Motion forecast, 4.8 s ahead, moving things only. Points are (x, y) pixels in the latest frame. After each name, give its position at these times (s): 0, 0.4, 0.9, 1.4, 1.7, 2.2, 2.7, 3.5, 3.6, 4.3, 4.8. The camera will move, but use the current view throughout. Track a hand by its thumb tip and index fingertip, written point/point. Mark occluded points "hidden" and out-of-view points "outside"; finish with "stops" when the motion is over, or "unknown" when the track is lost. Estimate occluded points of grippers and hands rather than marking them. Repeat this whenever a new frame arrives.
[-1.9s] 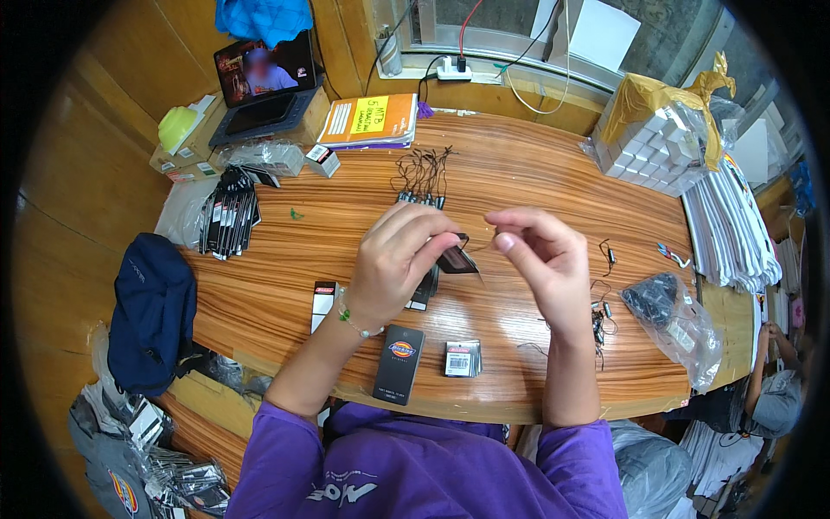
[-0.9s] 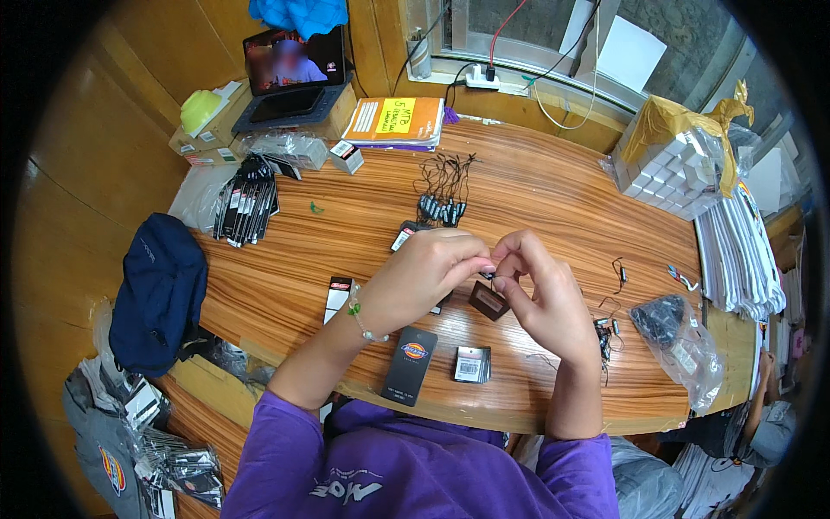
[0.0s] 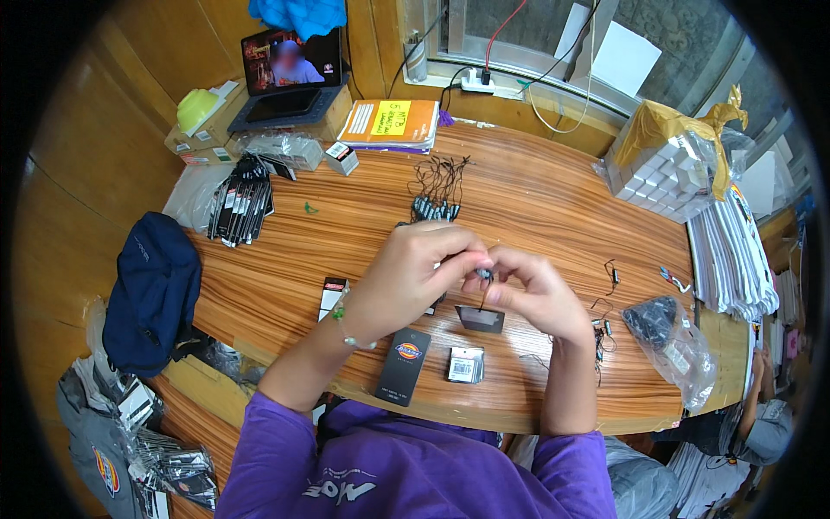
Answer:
black hang tag set with barcode label and cord: (480, 318) (479, 271) (428, 269) stops
black Dickies hang tag: (403, 366) (403, 366) (403, 366) (403, 366) (403, 366) (403, 366) (401, 358) (418, 356) (428, 364) (433, 360) (456, 379)
small barcode label: (464, 365) (464, 365) (464, 365) (464, 365) (464, 365) (464, 365) (466, 359) (430, 363) (432, 362) (428, 356) (471, 368)
left hand: (477, 260)/(477, 260) (489, 284)/(484, 236) (398, 236)/(408, 216) (400, 243)/(401, 209) (387, 282)/(377, 237) (403, 368)/(411, 315) (396, 357)/(401, 320) (412, 357)/(419, 333) (418, 358)/(425, 332) (410, 345)/(405, 321) (448, 375)/(459, 363)
right hand: (478, 287)/(479, 284) (527, 215)/(503, 232) (470, 126)/(463, 148) (432, 148)/(433, 164) (435, 157)/(434, 162) (477, 313)/(477, 298) (473, 364)/(480, 346) (436, 358)/(451, 343) (440, 357)/(453, 339) (580, 358)/(583, 352) (588, 347)/(589, 344)

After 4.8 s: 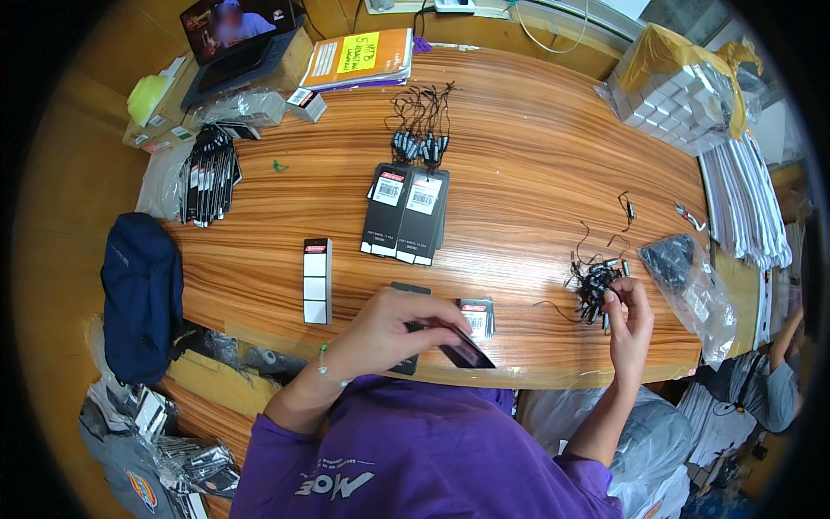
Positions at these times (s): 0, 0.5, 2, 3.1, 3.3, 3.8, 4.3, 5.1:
black Dickies hang tag: (463, 349) (535, 343) (461, 202) (415, 158) (484, 209) (545, 188) (503, 232) (503, 263)
small barcode label: (479, 331) (535, 341) hidden hidden hidden hidden hidden hidden
long white label strip: (315, 280) (315, 280) (315, 280) (315, 280) (315, 280) (315, 280) (312, 280) (451, 237)
black cord with plastic seal: (610, 288) (569, 316) hidden hidden (494, 214) (523, 175) (530, 215) (483, 249)
left hand: (454, 341)/(464, 325) (534, 330)/(547, 321) (461, 190)/(456, 181) (467, 213)/(478, 198) (470, 213)/(476, 193) (338, 249)/(330, 209) (315, 263)/(308, 235) (467, 213)/(466, 192)
right hand: (607, 292)/(608, 289) (584, 323)/(583, 312) (482, 194)/(489, 179) (499, 165)/(487, 165) (575, 132)/(563, 133) (574, 151)/(575, 123) (559, 161)/(562, 137) (496, 207)/(499, 181)

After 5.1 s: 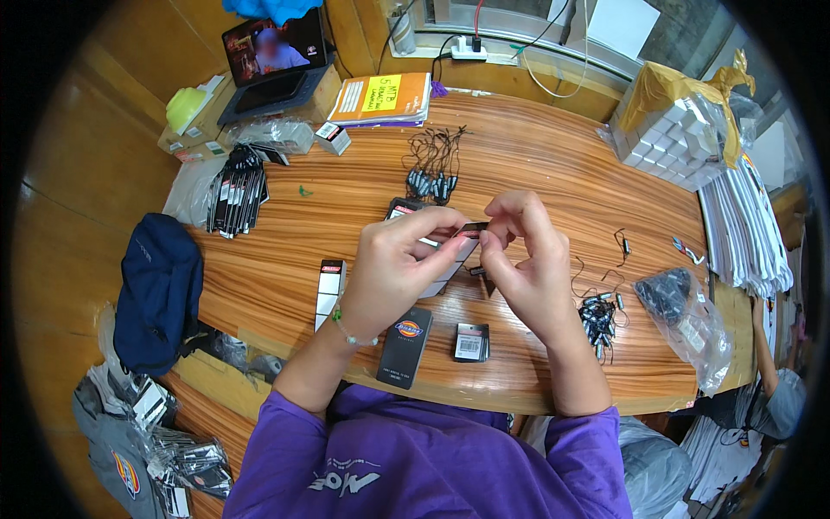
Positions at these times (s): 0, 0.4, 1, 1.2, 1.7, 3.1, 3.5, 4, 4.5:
black Dickies hang tag: (489, 280) (473, 263) (485, 224) (499, 236) (496, 236) (474, 281) (456, 264) (455, 270) (427, 243)
small barcode label: hidden hidden hidden (483, 229) (488, 229) (476, 277) (468, 265) (459, 252) (428, 221)
long white label strip: (449, 259) (452, 238) (448, 231) (447, 229) (444, 225) hidden hidden hidden hidden
black cord with plastic seal: (476, 271) (473, 256) (468, 235) (468, 234) (478, 229) (476, 246) (476, 240) (522, 189) (454, 171)
left hand: (463, 240)/(464, 223) (467, 239)/(473, 221) (448, 230)/(455, 224) (450, 232)/(452, 223) (479, 245)/(462, 218) (471, 234)/(467, 242) (476, 229)/(466, 245) (461, 256)/(465, 214) (426, 225)/(428, 201)
right hand: (489, 236)/(491, 214) (492, 224)/(495, 198) (566, 172)/(558, 174) (572, 174)/(564, 174) (578, 183)/(566, 181) (485, 239)/(492, 219) (478, 241)/(478, 240) (514, 183)/(500, 200) (485, 96)/(475, 109)

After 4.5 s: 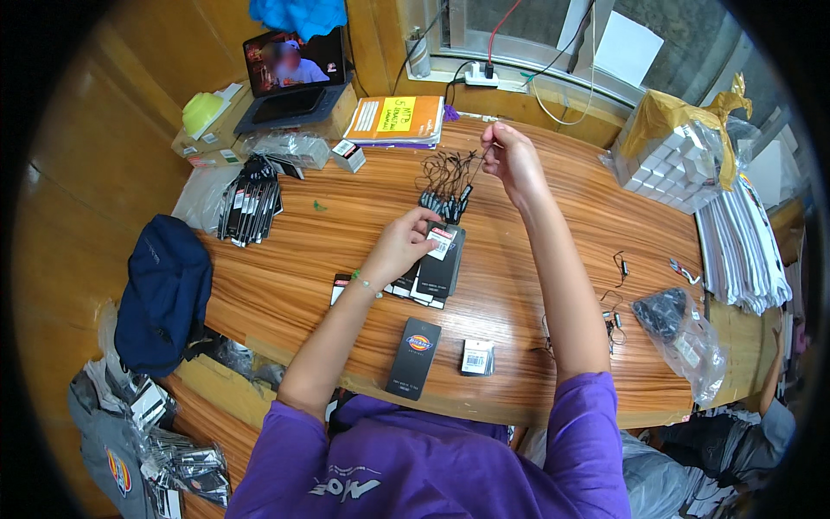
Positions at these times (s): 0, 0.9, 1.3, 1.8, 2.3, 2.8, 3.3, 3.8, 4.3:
black Dickies hang tag: (414, 358) (414, 358) (414, 358) (406, 350) (443, 357) (420, 323) (455, 363) (463, 359) (503, 345)
small barcode label: (476, 357) (476, 357) (476, 357) (477, 354) (483, 349) (456, 344) (459, 357) (467, 351) (507, 343)
black cord with plastic seal: hidden hidden (557, 344) (557, 344) (557, 344) (557, 344) (557, 344) (556, 348) (527, 325)
left hand: (435, 245)/(438, 222) (396, 314)/(396, 287) (406, 364)/(416, 310) (403, 341)/(402, 318) (434, 353)/(440, 326) (409, 318)/(408, 287) (445, 361)/(450, 331) (451, 354)/(455, 325) (495, 342)/(505, 330)
right hand: (495, 123)/(487, 136) (460, 150)/(460, 159) (473, 263)/(473, 258) (487, 357)/(484, 336) (485, 354)/(495, 340) (465, 349)/(475, 333) (469, 351)/(479, 340) (564, 352)/(571, 345) (538, 327)/(540, 317)

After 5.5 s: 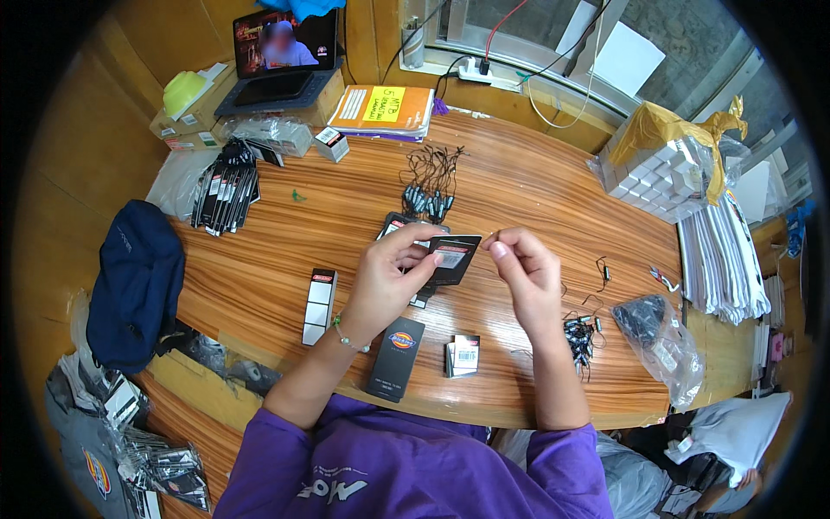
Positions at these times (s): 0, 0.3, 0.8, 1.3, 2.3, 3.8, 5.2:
black Dickies hang tag: (450, 259) (452, 263) (455, 271) (461, 256) (476, 253) (484, 292) (485, 289)
long white label strip: (318, 306) (318, 306) (318, 306) (318, 306) (318, 306) (426, 258) (478, 227)
black cord with plastic seal: (494, 239) hidden hidden hidden (494, 242) (481, 291) (479, 285)
left hand: (440, 258)/(443, 234) (443, 256)/(444, 235) (450, 264)/(452, 241) (455, 264)/(459, 244) (454, 259)/(475, 245) (428, 241)/(428, 221) (484, 258)/(497, 245)
right hand: (494, 246)/(489, 247) (473, 261)/(477, 267) (473, 261)/(482, 266) (474, 259)/(486, 268) (516, 219)/(509, 219) (486, 254)/(492, 227) (515, 247)/(522, 221)

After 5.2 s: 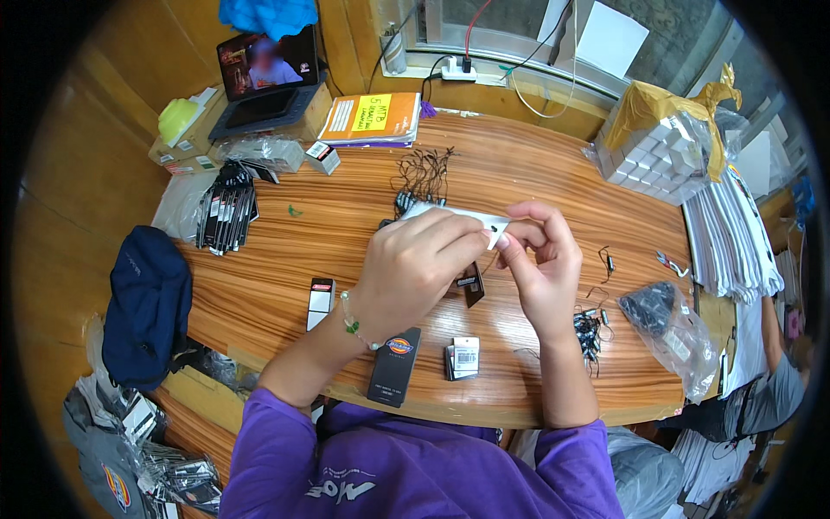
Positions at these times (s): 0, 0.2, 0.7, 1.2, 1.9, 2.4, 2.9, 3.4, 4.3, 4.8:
black Dickies hang tag: (472, 284) (460, 282) (489, 254) (500, 264) (492, 280) (471, 305) (457, 297) (484, 271) (379, 250) (385, 254)
small barcode label: hidden hidden hidden (499, 257) (491, 276) (470, 303) (455, 295) (484, 269) (380, 232) (388, 232)
long white label strip: (456, 222) (437, 196) hidden hidden hidden hidden hidden hidden hidden hidden
black cord with plastic seal: (466, 280) (455, 279) (491, 258) (483, 249) (479, 249) (478, 271) (492, 234) (504, 200) (415, 184) (415, 188)
left hand: (467, 252)/(478, 238) (464, 247)/(477, 232) (468, 245)/(473, 239) (493, 265)/(481, 242) (479, 260)/(464, 251) (467, 273)/(459, 274) (467, 279)/(459, 279) (484, 279)/(478, 227) (387, 244)/(384, 204) (388, 247)/(376, 212)
right hand: (500, 239)/(505, 212) (500, 227)/(496, 213) (577, 193)/(572, 191) (590, 204)/(584, 199) (500, 252)/(504, 235) (487, 274)/(493, 260) (475, 276)/(479, 267) (515, 214)/(502, 230) (453, 110)/(440, 119) (425, 114)/(415, 125)

